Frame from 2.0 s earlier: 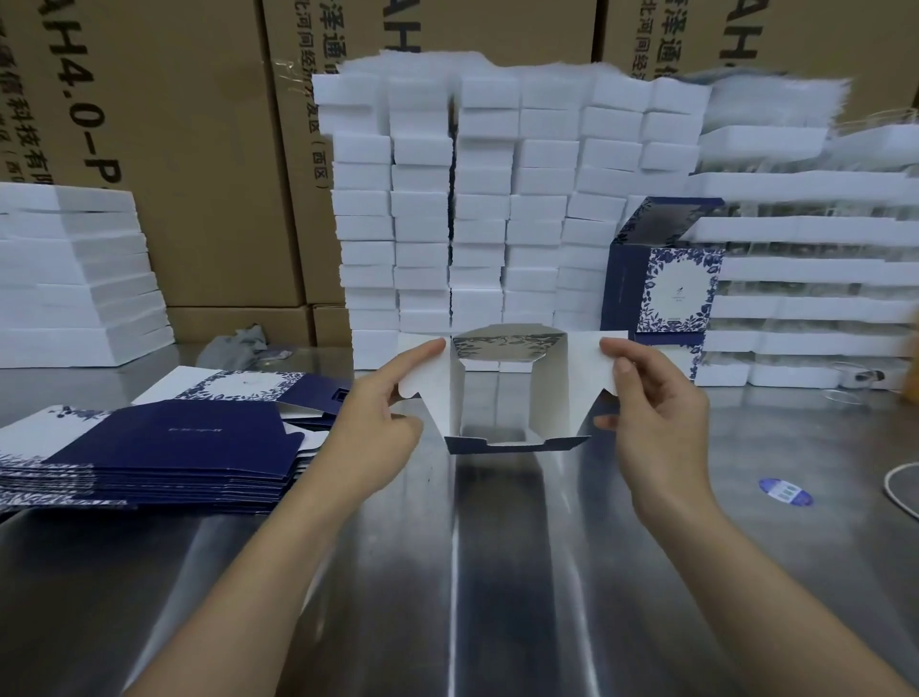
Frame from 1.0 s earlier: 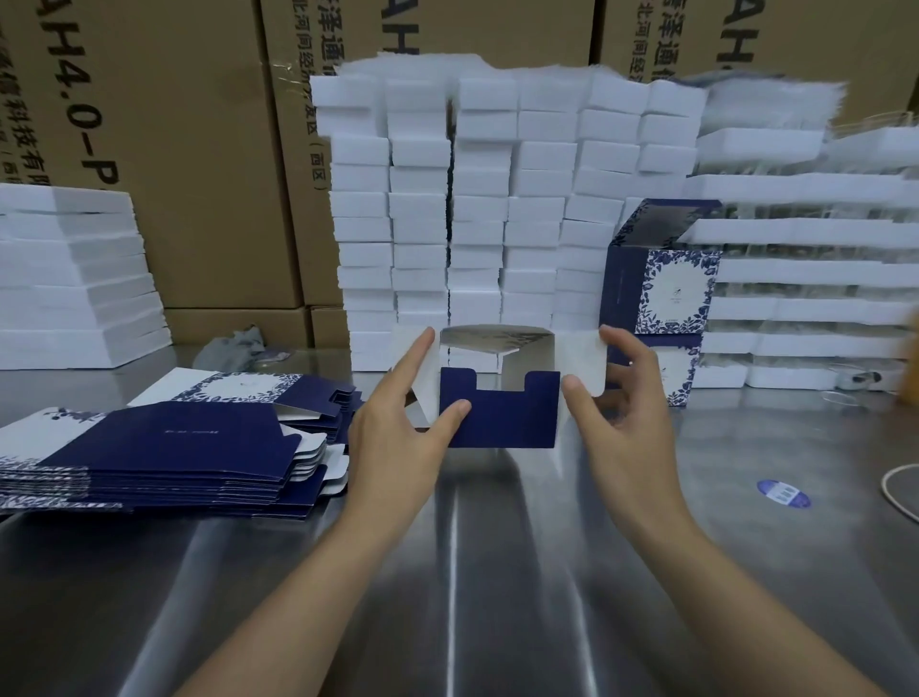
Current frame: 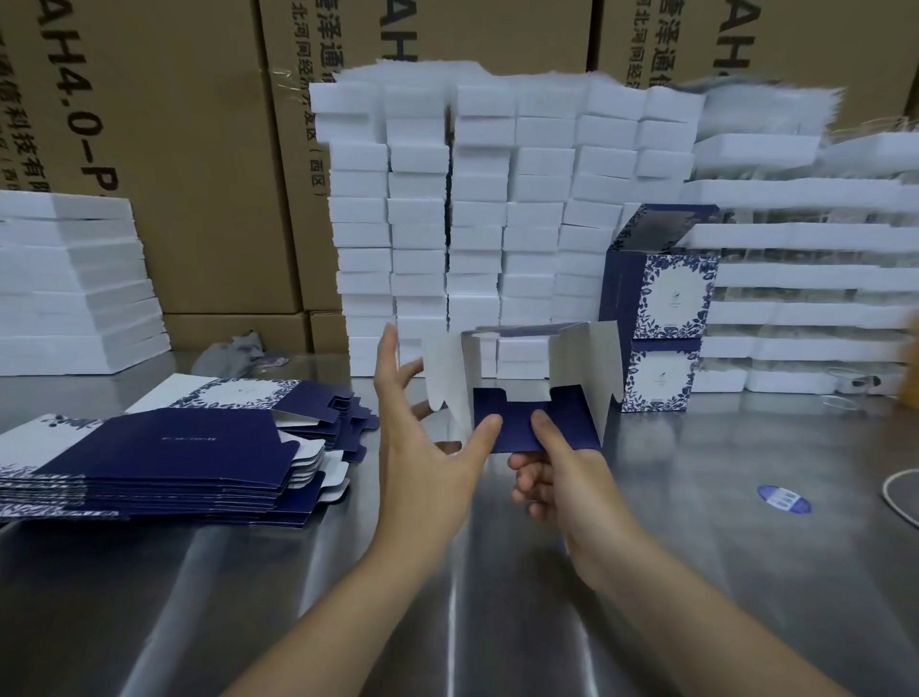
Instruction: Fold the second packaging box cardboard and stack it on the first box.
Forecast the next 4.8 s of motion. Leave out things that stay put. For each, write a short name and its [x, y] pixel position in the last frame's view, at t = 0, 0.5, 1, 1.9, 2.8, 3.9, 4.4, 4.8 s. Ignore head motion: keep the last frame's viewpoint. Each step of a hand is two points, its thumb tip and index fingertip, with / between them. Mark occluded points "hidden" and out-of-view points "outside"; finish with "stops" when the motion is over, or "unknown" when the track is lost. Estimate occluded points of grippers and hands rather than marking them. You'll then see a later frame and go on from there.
navy and white floral packaging box: [526, 388] [519, 372] [512, 374] [500, 374] [503, 375] [485, 380] [486, 382] [484, 389]
left hand: [496, 421]/[397, 334] [492, 429]/[523, 493] [498, 431]/[531, 470] [492, 443]/[499, 469] [488, 443]/[495, 478] [453, 446]/[465, 469] [460, 436]/[462, 466] [463, 438]/[467, 492]
right hand: [534, 411]/[506, 466] [514, 423]/[494, 474] [517, 451]/[511, 473] [525, 447]/[526, 467] [531, 451]/[532, 472] [528, 448]/[522, 467] [521, 422]/[543, 447] [573, 376]/[560, 430]

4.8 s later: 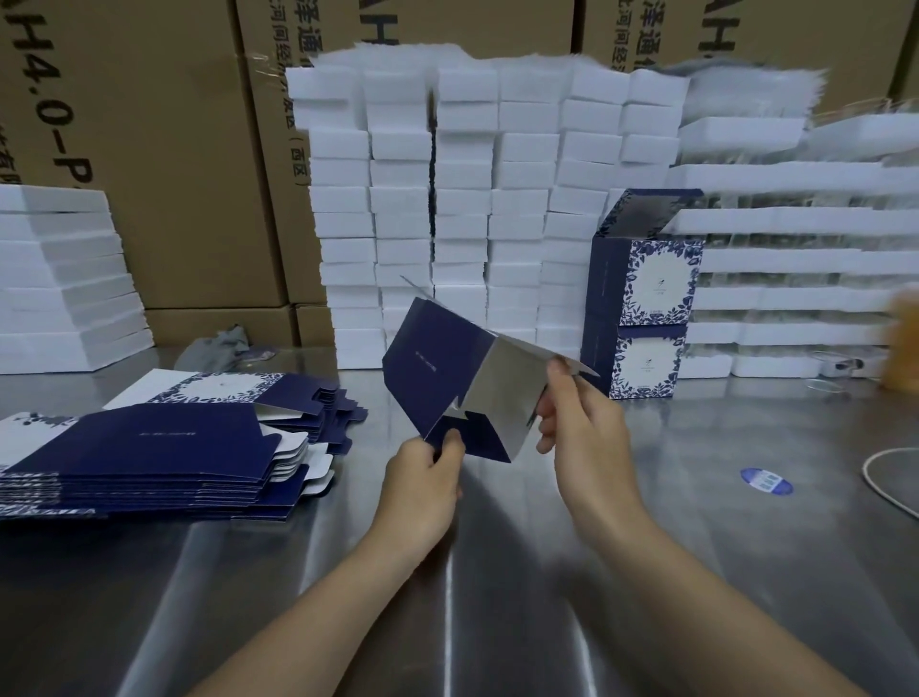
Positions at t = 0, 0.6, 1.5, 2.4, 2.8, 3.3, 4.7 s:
navy and white floral packaging box: [467, 378] [486, 376] [524, 346] [503, 354] [500, 348] [466, 368] [519, 425]
left hand: [447, 428]/[451, 482] [438, 402]/[447, 455] [490, 427]/[499, 450] [480, 417]/[490, 465] [471, 407]/[481, 446] [466, 407]/[387, 352] [493, 417]/[479, 381]
right hand: [555, 362]/[543, 418] [530, 382]/[518, 411] [488, 426]/[500, 459] [493, 421]/[514, 459] [523, 410]/[535, 441] [536, 390]/[550, 434] [564, 347]/[554, 385]

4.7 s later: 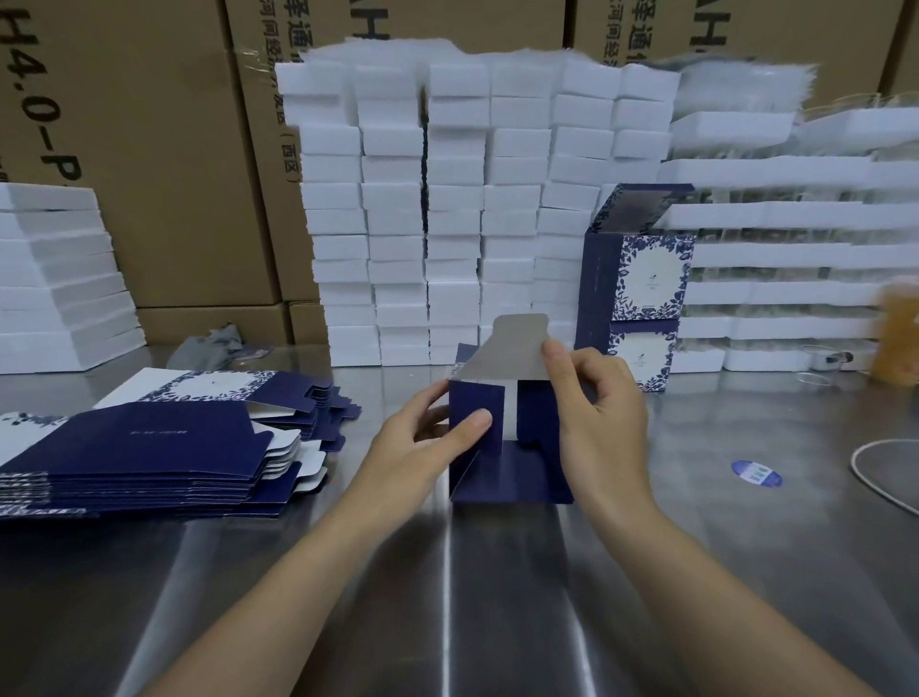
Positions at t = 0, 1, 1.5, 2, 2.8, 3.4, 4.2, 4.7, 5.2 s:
navy and white floral packaging box: [510, 420] [458, 342] [445, 345] [459, 343] [460, 354] [487, 361] [471, 361] [464, 363] [484, 378]
left hand: [483, 412]/[470, 377] [431, 388]/[440, 393] [429, 400]/[432, 410] [455, 395]/[456, 431] [461, 410]/[453, 456] [448, 415]/[444, 445] [441, 409]/[437, 444] [467, 425]/[460, 450] [420, 439]/[421, 393]
right hand: [553, 341]/[544, 379] [495, 389]/[477, 447] [486, 404]/[475, 449] [494, 415]/[481, 446] [498, 427]/[507, 451] [503, 414]/[507, 446] [520, 433]/[527, 449] [488, 429]/[490, 452] [536, 402]/[548, 434]

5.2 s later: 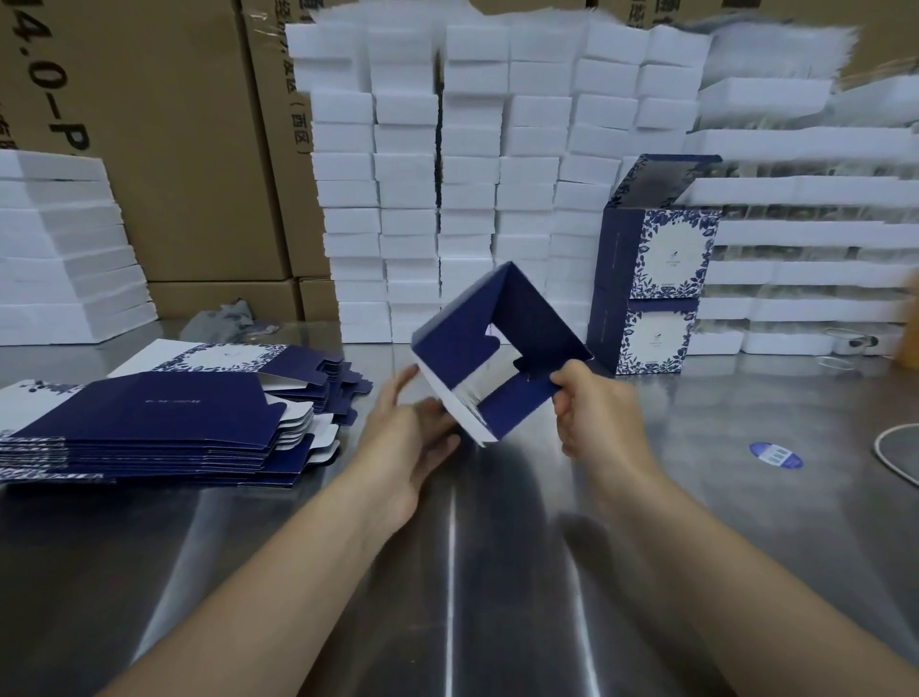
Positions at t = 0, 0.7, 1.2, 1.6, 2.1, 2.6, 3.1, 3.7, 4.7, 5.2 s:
navy and white floral packaging box: [500, 352] [492, 384] [449, 359] [482, 356] [490, 356] [498, 351] [510, 358] [512, 346] [490, 329] [491, 333]
left hand: [434, 413]/[435, 368] [469, 363]/[439, 351] [425, 362]/[430, 363] [445, 351]/[458, 364] [468, 373]/[435, 356] [477, 391]/[440, 363] [468, 395]/[453, 359] [484, 393]/[462, 364] [494, 401]/[491, 433] [500, 402]/[501, 438]
right hand: [553, 376]/[566, 409] [535, 359]/[573, 423] [496, 428]/[504, 380] [488, 391]/[537, 403] [498, 377]/[533, 382] [507, 397]/[537, 376] [503, 392]/[522, 398] [507, 410]/[511, 431] [510, 409]/[521, 428] [502, 410]/[507, 438]

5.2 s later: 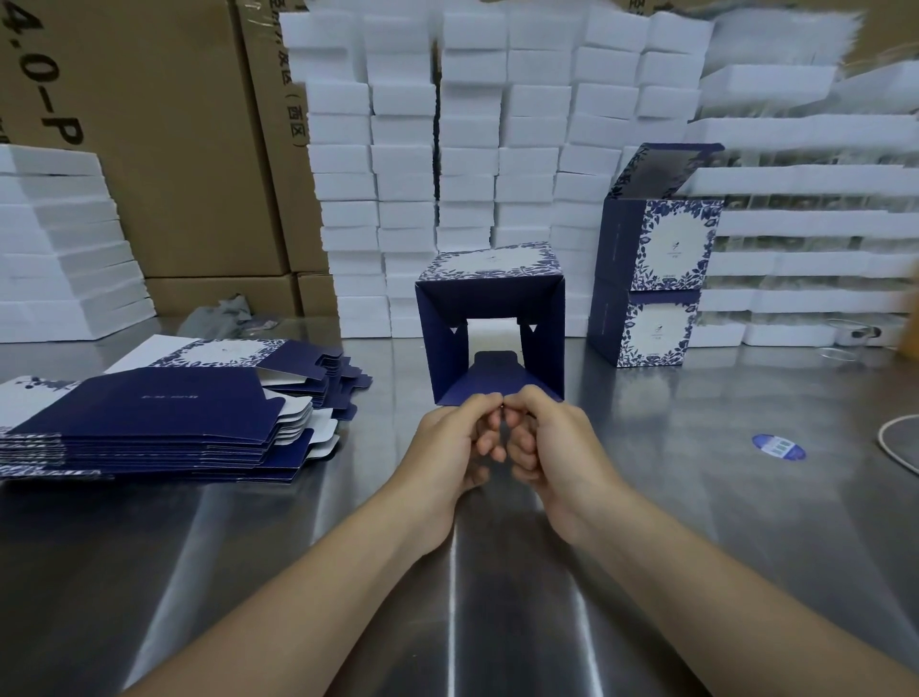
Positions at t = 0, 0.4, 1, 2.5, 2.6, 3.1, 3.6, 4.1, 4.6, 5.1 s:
navy and white floral packaging box: [491, 325] [512, 322] [505, 324] [502, 380] [504, 379] [500, 393] [499, 377] [494, 376] [491, 375] [498, 342]
left hand: [501, 396]/[502, 431] [472, 394]/[477, 419] [458, 393]/[455, 412] [461, 380]/[455, 351] [452, 379]/[459, 354] [473, 367]/[449, 357] [474, 399]/[446, 346] [476, 398]/[435, 342] [466, 382]/[441, 311] [428, 321]/[405, 287]
right hand: [503, 403]/[508, 431] [514, 397]/[525, 422] [531, 393]/[537, 412] [531, 369]/[538, 377] [544, 369]/[549, 388] [520, 365]/[539, 395] [506, 392]/[527, 381] [508, 400]/[519, 379] [524, 357]/[548, 310] [559, 362]/[560, 297]

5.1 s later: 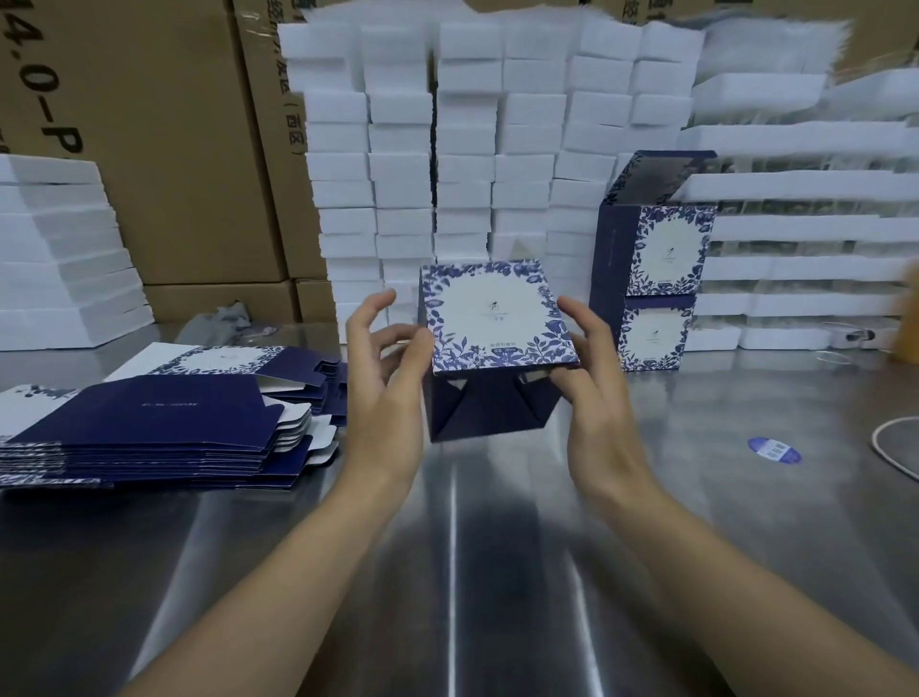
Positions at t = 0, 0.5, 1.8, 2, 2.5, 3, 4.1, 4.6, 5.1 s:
navy and white floral packaging box: [495, 349] [492, 341] [484, 348] [486, 347] [486, 349] [508, 344] [545, 337] [499, 360] [414, 367]
left hand: [426, 329]/[403, 295] [469, 354]/[431, 319] [377, 366]/[389, 379] [376, 351]/[393, 375] [403, 327]/[426, 369] [405, 347]/[410, 390] [464, 348]/[477, 338] [445, 350]/[437, 341] [386, 367]/[419, 384]
right hand: [555, 368]/[556, 304] [517, 384]/[549, 323] [587, 351]/[573, 361] [590, 334]/[572, 349] [581, 324]/[561, 361] [503, 375]/[469, 349] [480, 316]/[465, 323] [473, 371]/[468, 354] [424, 414]/[417, 475]

